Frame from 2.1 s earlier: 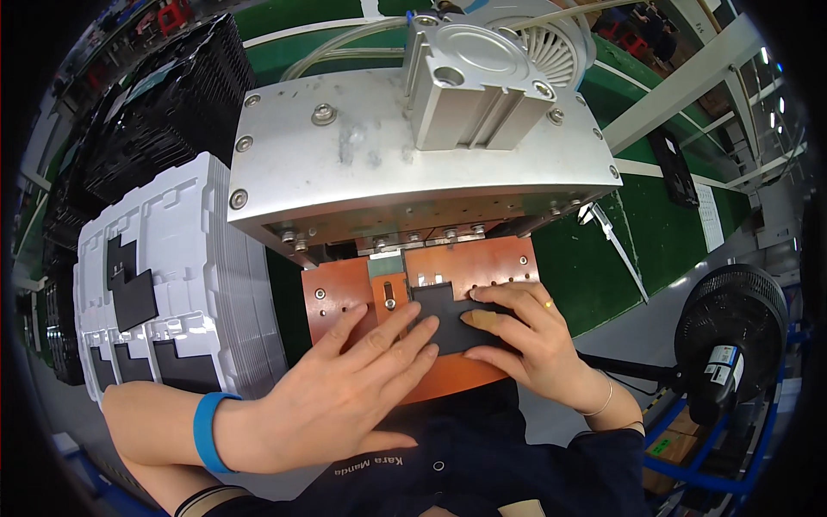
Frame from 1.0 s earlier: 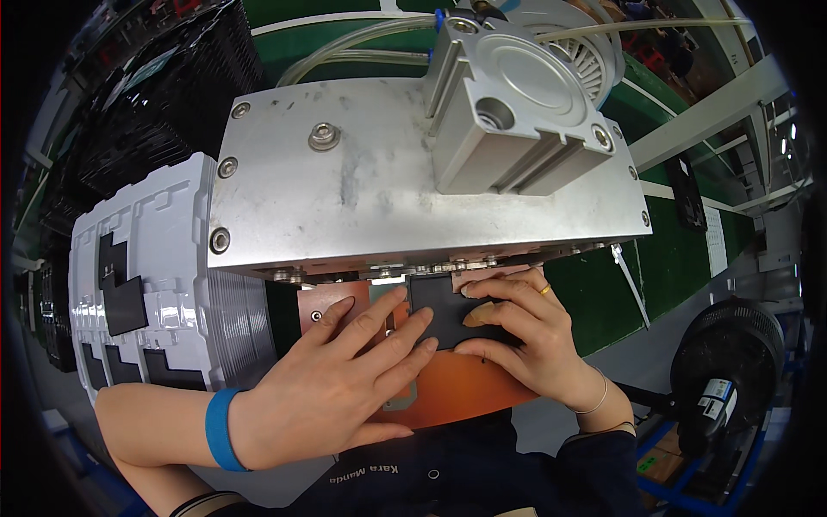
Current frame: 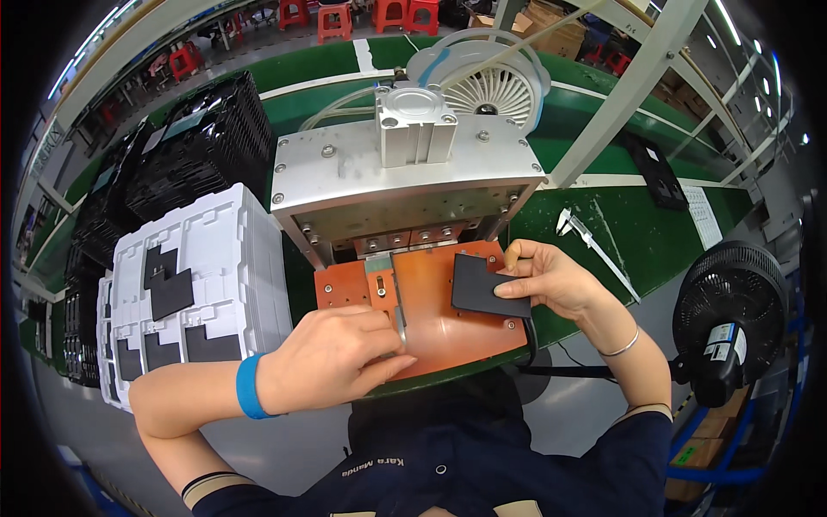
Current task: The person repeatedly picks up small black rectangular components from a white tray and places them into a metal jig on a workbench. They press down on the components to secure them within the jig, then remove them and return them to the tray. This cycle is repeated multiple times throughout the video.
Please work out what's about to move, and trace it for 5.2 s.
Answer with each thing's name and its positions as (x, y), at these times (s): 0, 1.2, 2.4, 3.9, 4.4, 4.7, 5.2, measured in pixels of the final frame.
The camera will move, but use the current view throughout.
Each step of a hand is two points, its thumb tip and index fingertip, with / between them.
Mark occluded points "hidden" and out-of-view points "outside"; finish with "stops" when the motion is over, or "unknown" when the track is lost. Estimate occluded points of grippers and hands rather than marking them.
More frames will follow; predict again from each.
black L-shaped flat component: (488, 288) (141, 276) (125, 286) stops
black L-shaped flat component: (171, 295) (162, 291) (429, 322) (431, 288) (429, 287) (437, 291) (384, 334)
left hand: (401, 360)/(389, 352) (139, 281)/(133, 257) (405, 418)/(429, 347) (409, 383)/(419, 315) (409, 379)/(418, 312) (410, 376)/(424, 322) (367, 330)/(348, 333)
right hand: (495, 290)/(509, 269) (176, 298)/(167, 280) (435, 309)/(413, 287) (444, 316)/(443, 287) (443, 312)/(447, 288) (450, 312)/(446, 282) (404, 350)/(420, 313)

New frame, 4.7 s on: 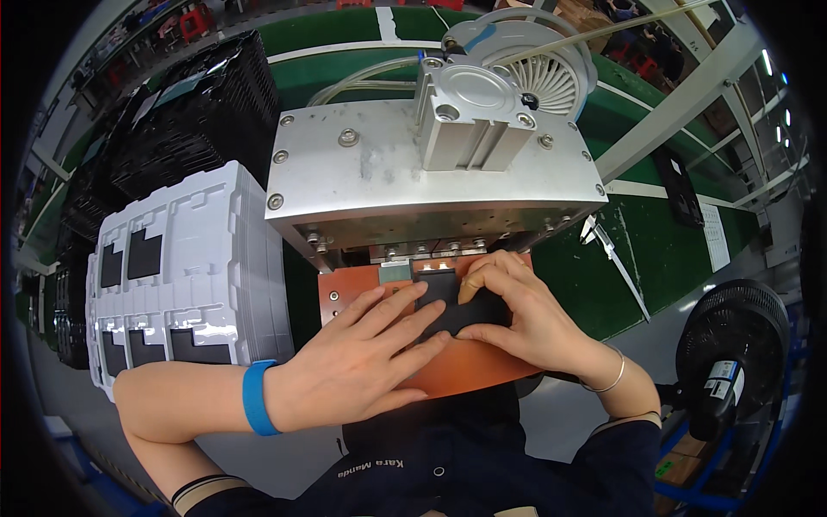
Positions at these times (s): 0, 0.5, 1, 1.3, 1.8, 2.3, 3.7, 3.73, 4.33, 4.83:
black L-shaped flat component: (459, 305) (399, 359) (196, 238) stops
black L-shaped flat component: (145, 255) (145, 255) (145, 255) (145, 255) (140, 245) (392, 337) (456, 327) (456, 327) (449, 297) (447, 298)
black L-shaped flat component: (146, 350) (146, 350) (146, 350) (146, 350) (157, 363) (211, 282) (195, 279) stops
left hand: (420, 397)/(442, 341) (382, 359)/(359, 356) (163, 219)/(148, 204) (160, 353)/(148, 348) (163, 332)/(151, 340) (224, 244)/(206, 251) (420, 429)/(438, 345) (421, 430)/(438, 344) (425, 414)/(435, 327) (424, 415)/(437, 330)
right hand: (470, 329)/(471, 297) (422, 380)/(447, 344) (305, 334)/(299, 309) (161, 273)/(153, 253) (146, 251)/(139, 236) (431, 340)/(427, 320) (467, 347)/(467, 313) (467, 350)/(468, 315) (461, 329)/(462, 296) (461, 331)/(462, 297)

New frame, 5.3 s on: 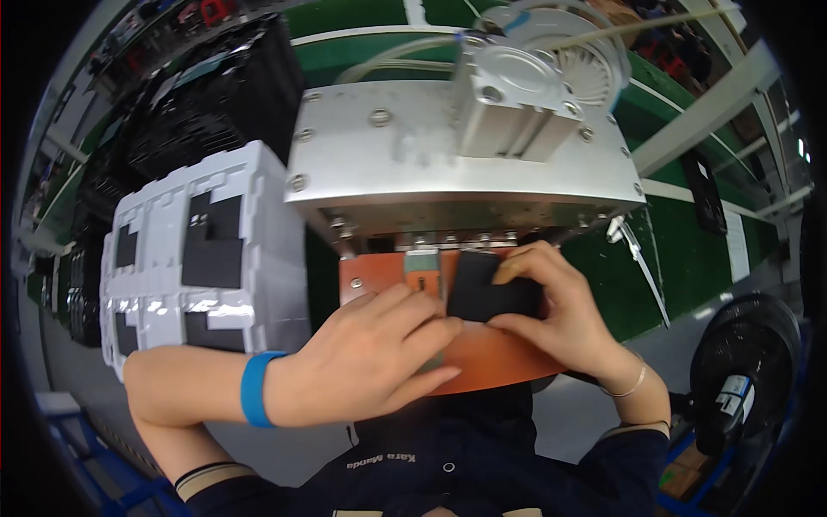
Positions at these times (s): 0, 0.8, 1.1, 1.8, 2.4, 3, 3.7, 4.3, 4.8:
black L-shaped flat component: (488, 291) (174, 221) (170, 228) (161, 236) stops
black L-shaped flat component: (212, 260) (211, 261) (217, 304) (475, 318) (471, 319) (477, 291) stops
left hand: (444, 377)/(451, 324) (150, 224)/(141, 209) (178, 261)/(168, 221) (436, 411)/(466, 342) (433, 421)/(462, 346) (444, 407)/(459, 321) (442, 411)/(457, 328) stops
right hand: (498, 322)/(504, 287) (224, 289)/(214, 254) (267, 341)/(239, 307) (481, 304)/(471, 282) (475, 305)/(459, 278) (491, 324)/(494, 291) (491, 332)/(495, 298) stops

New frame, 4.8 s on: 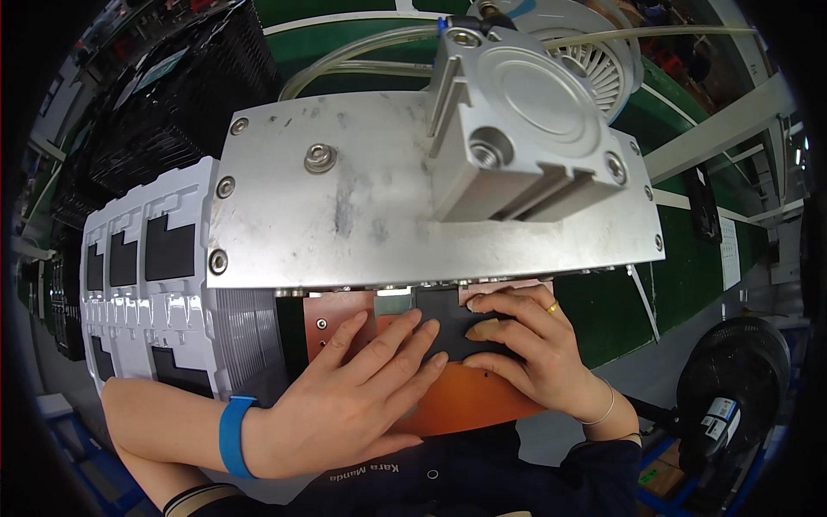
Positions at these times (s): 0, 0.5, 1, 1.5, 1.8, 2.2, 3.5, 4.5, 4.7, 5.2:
black L-shaped flat component: (455, 326) (478, 339) (108, 374) (135, 365) stops
black L-shaped flat component: (181, 374) (181, 374) (181, 374) (184, 362) (164, 378) (497, 358) (451, 361) (457, 325) stops
black L-shaped flat component: (102, 359) (102, 359) (110, 357) (117, 355) (118, 347) (116, 355) (136, 310) stops
left hand: (417, 443)/(437, 365) (426, 427)/(428, 372) (100, 355)/(95, 322) (104, 330)/(100, 328) (109, 310)/(108, 311) (106, 317)/(108, 325) (411, 447)/(438, 377) (418, 437)/(435, 355) stops
right hand: (470, 362)/(476, 333) (489, 366)/(500, 326) (269, 422)/(244, 355) (211, 379)/(207, 334) (191, 380)/(175, 349) (512, 351)/(515, 322) (455, 342)/(438, 317) (466, 363)/(471, 326) stops

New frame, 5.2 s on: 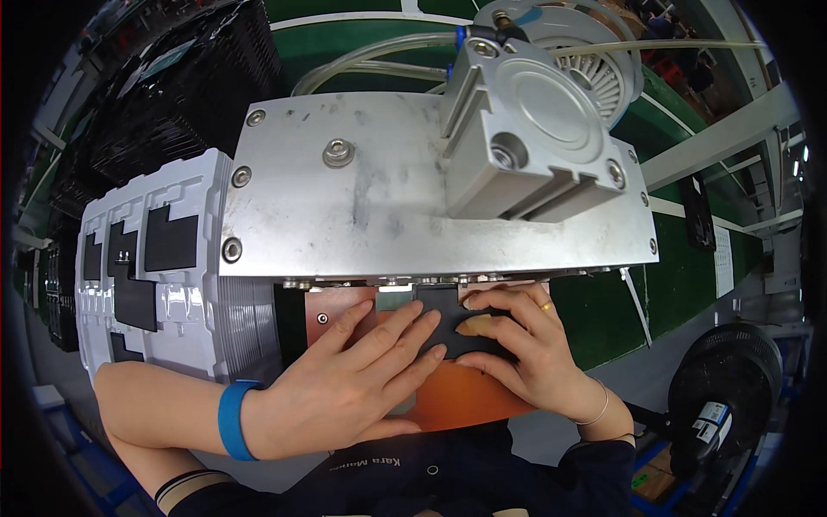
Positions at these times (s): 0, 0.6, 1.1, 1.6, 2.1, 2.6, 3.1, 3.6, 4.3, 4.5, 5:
black L-shaped flat component: (456, 324) (460, 371) (85, 316) (108, 340) (98, 350) stops
black L-shaped flat component: (134, 302) (134, 302) (134, 302) (134, 292) (276, 389) (462, 375) (461, 371) (459, 364) (449, 365) (460, 364) (454, 323)
left hand: (414, 428)/(436, 354) (418, 386)/(416, 356) (66, 313)/(63, 290) (118, 357)/(106, 334) (113, 361)/(92, 329) (392, 433)/(430, 392) (401, 448)/(444, 389) (399, 445)/(440, 382) (399, 445)/(439, 381) (400, 451)/(434, 384) (417, 428)/(433, 345)
right hand: (463, 361)/(466, 328) (475, 376)/(486, 347) (187, 338)/(163, 304) (159, 305)/(140, 279) (346, 373)/(349, 340) (485, 340)/(490, 331) (460, 386)/(466, 353) (466, 361)/(461, 331) (458, 343)/(441, 317) (470, 376)/(475, 341) (464, 359)/(471, 325)

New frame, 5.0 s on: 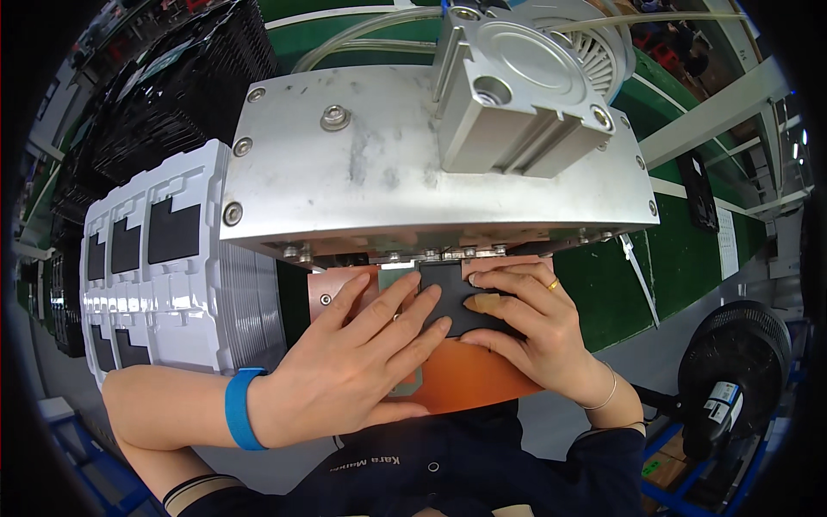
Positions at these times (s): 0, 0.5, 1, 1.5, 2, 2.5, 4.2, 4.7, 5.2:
black L-shaped flat component: (96, 258) (96, 258) (96, 258) (96, 258) (96, 258) (96, 258) (73, 225) (76, 361) (105, 314)
black L-shaped flat component: (173, 233) (173, 233) (173, 233) (173, 233) (173, 233) (173, 233) (189, 178) (67, 273) (101, 237)
black L-shaped flat component: (125, 247) (125, 247) (125, 247) (125, 247) (125, 247) (125, 247) (114, 206) (67, 320) (101, 278)
black L-shaped flat component: (132, 350) (132, 350) (132, 350) (132, 350) (132, 350) hidden (140, 321) (93, 319) (124, 275)
black L-shaped flat component: (102, 349) (102, 349) (102, 349) (102, 349) (102, 349) (102, 349) (91, 333) (103, 372) (136, 325)
black L-shaped flat component: (459, 301) (461, 301) (460, 302) (463, 302) (456, 386) (185, 352) (216, 295) (91, 259) hidden
white six-pocket plastic tray: (141, 291) (141, 291) (141, 291) (141, 291) (141, 291) (141, 291) (143, 249) (85, 311) (116, 274)
left hand: (425, 412)/(438, 325) (422, 418)/(441, 331) (418, 416)/(440, 331) (421, 406)/(440, 329) (431, 370)/(422, 351) (154, 338)/(151, 318) (58, 273)/(69, 266) (80, 381)/(84, 368) (106, 335)/(100, 356)
right hand: (470, 339)/(476, 303) (470, 343)/(477, 307) (468, 347)/(478, 312) (470, 335)/(476, 305) (478, 379)/(492, 343) (477, 318)/(488, 308) (227, 361)/(204, 327) (227, 368)/(210, 338) (243, 348)/(228, 324)

